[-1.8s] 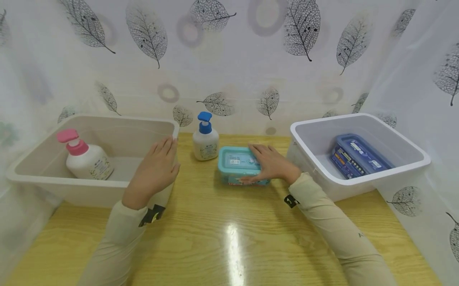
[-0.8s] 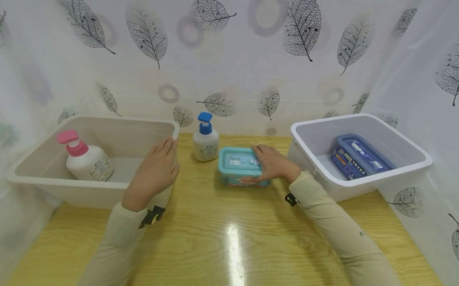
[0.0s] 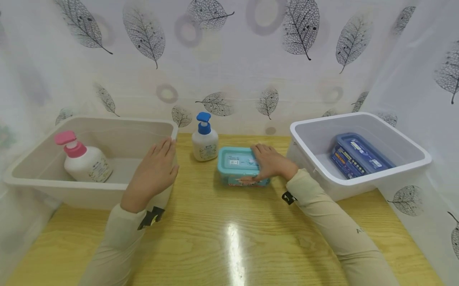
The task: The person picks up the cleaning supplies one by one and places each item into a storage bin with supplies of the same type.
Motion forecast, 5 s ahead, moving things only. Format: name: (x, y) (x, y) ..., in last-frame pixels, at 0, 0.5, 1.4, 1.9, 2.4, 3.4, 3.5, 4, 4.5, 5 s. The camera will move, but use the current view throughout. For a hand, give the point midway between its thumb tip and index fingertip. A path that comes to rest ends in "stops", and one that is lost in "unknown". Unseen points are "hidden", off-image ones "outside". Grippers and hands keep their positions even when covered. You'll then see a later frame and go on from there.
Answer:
teal lidded plastic box: (244, 165) (244, 165) (244, 165) (244, 166) (244, 165) (242, 159) (242, 158) (242, 145) (243, 135) (246, 123)
right hand: (249, 166) (249, 164) (245, 164) (244, 164) (245, 165) (248, 159) (248, 157) (250, 143) (253, 134) (257, 122)

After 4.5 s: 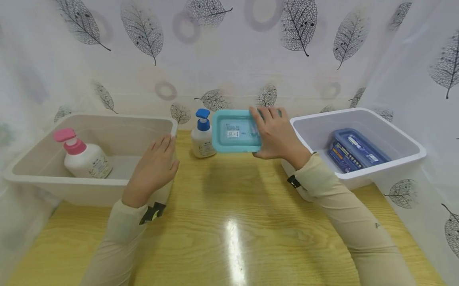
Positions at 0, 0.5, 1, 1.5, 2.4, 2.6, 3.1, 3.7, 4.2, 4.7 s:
teal lidded plastic box: (242, 131) (245, 120) (255, 109) (272, 101) (312, 100) (317, 102) (327, 108) (333, 116) (328, 123) (327, 127)
right hand: (252, 131) (255, 119) (265, 108) (282, 99) (322, 98) (328, 100) (339, 106) (344, 115) (337, 122) (335, 125)

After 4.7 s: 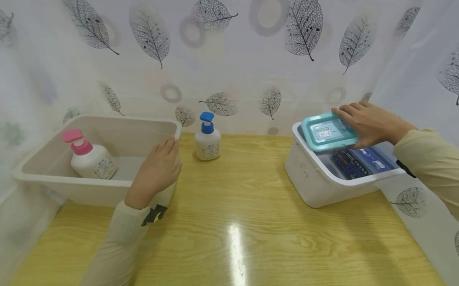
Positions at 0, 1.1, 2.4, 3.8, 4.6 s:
teal lidded plastic box: (332, 132) (331, 146) (332, 150) (333, 159) (333, 162)
right hand: (340, 130) (332, 145) (336, 147) (327, 160) (331, 167)

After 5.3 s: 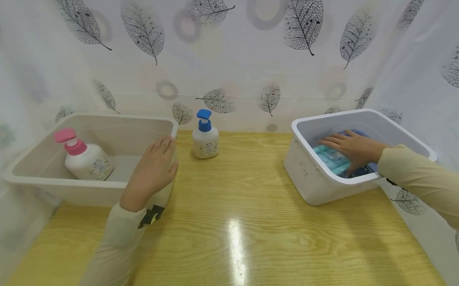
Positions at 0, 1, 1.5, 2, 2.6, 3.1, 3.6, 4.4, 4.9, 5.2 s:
right hand: (332, 160) (334, 152) (334, 139) (328, 132) (308, 134) (294, 140) (291, 142) (294, 149) (289, 149) (289, 150)

